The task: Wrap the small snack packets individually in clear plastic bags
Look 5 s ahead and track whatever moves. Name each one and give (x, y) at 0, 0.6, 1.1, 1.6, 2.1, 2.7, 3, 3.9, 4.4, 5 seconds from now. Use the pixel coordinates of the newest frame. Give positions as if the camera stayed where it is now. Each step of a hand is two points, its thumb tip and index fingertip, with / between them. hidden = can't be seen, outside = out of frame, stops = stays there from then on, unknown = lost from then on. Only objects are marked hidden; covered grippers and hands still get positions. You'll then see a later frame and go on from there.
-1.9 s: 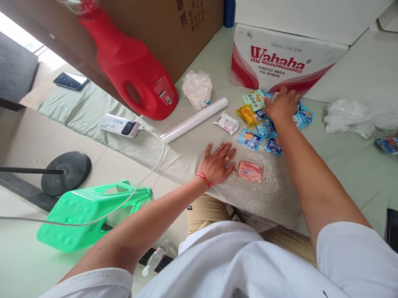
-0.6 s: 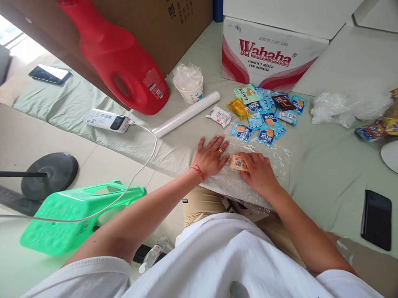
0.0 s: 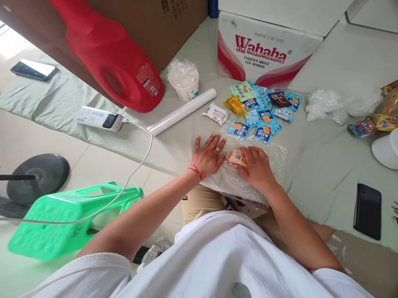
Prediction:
orange snack packet: (239, 157) (239, 163) (242, 168) (245, 168) (245, 168) (245, 168) (245, 168) (242, 160) hidden hidden
clear plastic sheet: (255, 170) (255, 170) (255, 170) (255, 172) (257, 170) (256, 169) (251, 164) (252, 158) (265, 161) (263, 163)
left hand: (225, 154)/(226, 140) (226, 158)/(226, 143) (222, 156)/(222, 141) (218, 199)/(222, 189) (224, 185)/(245, 182) (217, 180)/(224, 171) (220, 162)/(211, 170) (212, 155)/(209, 159) (254, 152)/(245, 149) (255, 147)/(241, 150)
right hand: (236, 165)/(239, 150) (238, 169)/(239, 155) (240, 177)/(242, 156) (257, 201)/(250, 198) (269, 187)/(261, 185) (269, 175)/(264, 175) (268, 169)/(266, 172) (238, 175)/(235, 160) stops

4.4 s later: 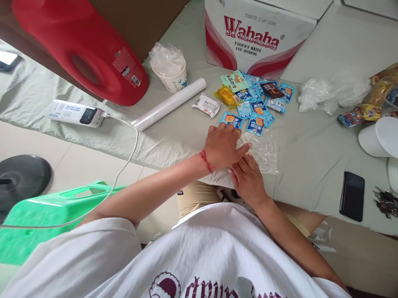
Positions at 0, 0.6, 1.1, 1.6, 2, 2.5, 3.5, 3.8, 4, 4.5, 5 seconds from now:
orange snack packet: hidden hidden (234, 156) (236, 157) (245, 158) (241, 158) (239, 157) (231, 155) (229, 158) (232, 162) (239, 153)
clear plastic sheet: (256, 153) (253, 154) (245, 154) (242, 154) (253, 159) (246, 160) (241, 158) (226, 156) (222, 160) (229, 162) (239, 153)
left hand: (247, 145)/(237, 142) (248, 140)/(234, 144) (234, 137)/(233, 141) (242, 128)/(235, 129) (230, 168)/(230, 175) (224, 172)/(226, 179) (234, 173)/(248, 167) (225, 177)/(238, 172) (212, 153)/(208, 142) (225, 156)/(221, 158) (242, 166)/(239, 159)
right hand: (232, 170)/(226, 157) (231, 170)/(226, 156) (230, 171)/(228, 156) (234, 173)/(232, 155) (236, 173)/(230, 161) (245, 179)/(237, 169) (257, 155)/(261, 158) (237, 152)/(233, 153) (235, 159)/(232, 154) (230, 173)/(228, 155) (244, 176)/(237, 165)

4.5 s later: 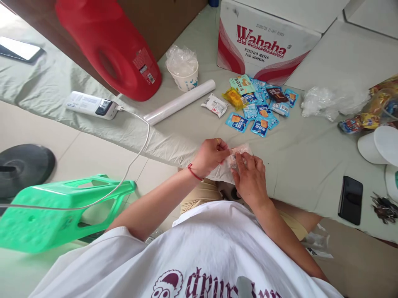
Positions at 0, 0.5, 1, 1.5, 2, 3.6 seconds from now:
orange snack packet: (238, 158) (246, 150) (245, 143) (245, 136) (303, 154) (363, 110)
pink snack packet: hidden hidden hidden (245, 133) (303, 152) hidden
clear plastic sheet: (235, 157) (246, 149) (232, 147) (245, 135) (305, 153) (363, 110)
white plastic bowl: (379, 147) (379, 147) (379, 147) (379, 147) (379, 147) (302, 145)
left hand: (231, 152)/(227, 154) (246, 163)/(243, 157) (248, 175)/(247, 154) (248, 141)/(244, 139) (288, 147)/(285, 144) (286, 137)/(283, 123)
right hand: (234, 169)/(234, 152) (248, 173)/(241, 162) (245, 152)/(233, 140) (279, 152)/(270, 147) (302, 159)/(304, 155) (305, 177)/(296, 170)

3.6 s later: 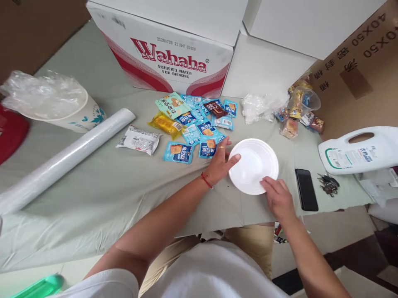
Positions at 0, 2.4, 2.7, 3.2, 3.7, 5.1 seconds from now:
white plastic bowl: (253, 166) (251, 165) (317, 120) (303, 92) stops
clear plastic sheet: hidden hidden hidden hidden (263, 105) (238, 148)
left hand: (238, 156)/(232, 140) (237, 156)/(225, 163) (237, 152)/(231, 163) (231, 156)/(235, 156) (227, 160)/(230, 160) (244, 162)/(233, 131)
right hand: (268, 191)/(258, 185) (269, 199)/(261, 188) (318, 141)/(319, 143) (279, 132)/(278, 130) (259, 114)/(259, 102) (251, 149)/(253, 154)

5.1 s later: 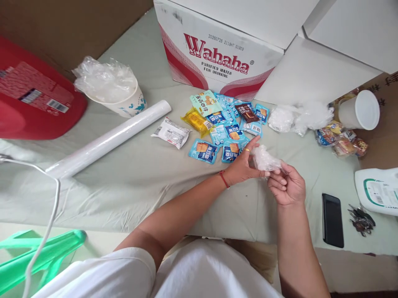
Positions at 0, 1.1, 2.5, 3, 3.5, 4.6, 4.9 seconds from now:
clear plastic sheet: (266, 159) (268, 156) (277, 169) (263, 157) (257, 158) (255, 149) (255, 161)
crumpled plastic wad: (264, 161) (246, 188) (246, 188) (246, 188) (246, 188) (290, 164) (300, 165)
left hand: (272, 177)/(262, 140) (268, 157)/(251, 158) (271, 172)/(266, 165) (258, 144)/(251, 151) (254, 147)/(248, 148) (231, 134)/(245, 127) (236, 138)/(250, 130)
right hand: (281, 163)/(281, 168) (282, 166)/(281, 171) (286, 166)/(285, 167) (269, 161)/(278, 153) (266, 154)/(268, 152) (285, 169)/(287, 162) unknown

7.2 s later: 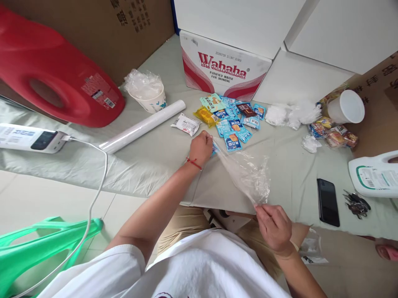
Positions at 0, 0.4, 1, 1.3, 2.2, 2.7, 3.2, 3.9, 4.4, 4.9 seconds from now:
clear plastic sheet: (246, 175) (240, 178) (237, 186) (241, 184) (239, 175) (239, 175) (239, 175) (239, 175) (239, 175) (244, 176)
yellow snack packet: (206, 117) (206, 117) (206, 117) (206, 117) (206, 117) (206, 117) (208, 118) (239, 176) (241, 176) (243, 171)
left hand: (210, 137)/(212, 141) (207, 139)/(207, 125) (240, 156)/(235, 159) (218, 149)/(219, 154) (237, 177)/(240, 163) (242, 173)/(242, 160) (231, 177)/(231, 163) (219, 170)/(222, 158) (226, 182)/(235, 174) (236, 174)/(244, 164)
right hand: (259, 209)/(250, 204) (243, 217)/(232, 211) (256, 220)/(248, 215) (283, 209)/(274, 203) (252, 195)/(249, 178) (270, 148)/(266, 148) (210, 123)/(212, 113) (243, 190)/(240, 169) (267, 199)/(262, 194) (256, 203)/(252, 195)

